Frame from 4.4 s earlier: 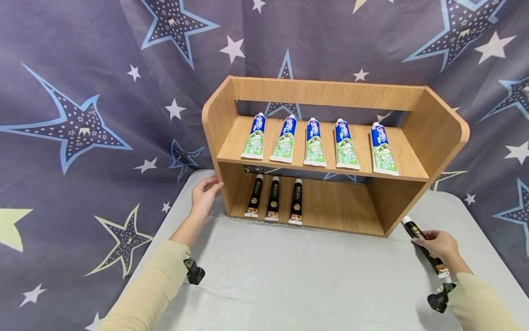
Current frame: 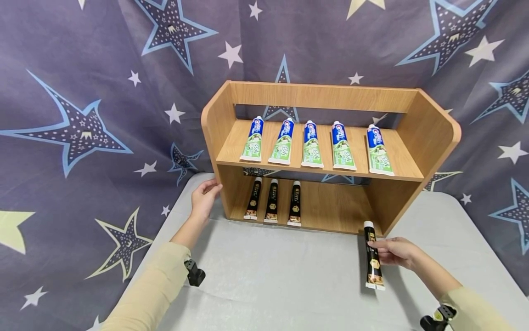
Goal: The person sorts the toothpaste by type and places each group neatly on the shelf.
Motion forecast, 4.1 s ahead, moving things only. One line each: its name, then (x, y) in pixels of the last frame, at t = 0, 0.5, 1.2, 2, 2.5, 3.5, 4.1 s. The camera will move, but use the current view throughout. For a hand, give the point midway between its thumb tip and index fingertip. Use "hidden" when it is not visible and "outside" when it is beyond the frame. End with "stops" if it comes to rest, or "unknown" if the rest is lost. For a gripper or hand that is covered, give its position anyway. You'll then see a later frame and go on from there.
black toothpaste tube: (372, 256) (360, 245) (342, 230) (332, 217) (325, 210) (321, 205) (321, 205)
right hand: (364, 245) (352, 237) (335, 223) (325, 211) (320, 204) (319, 199) (323, 200)

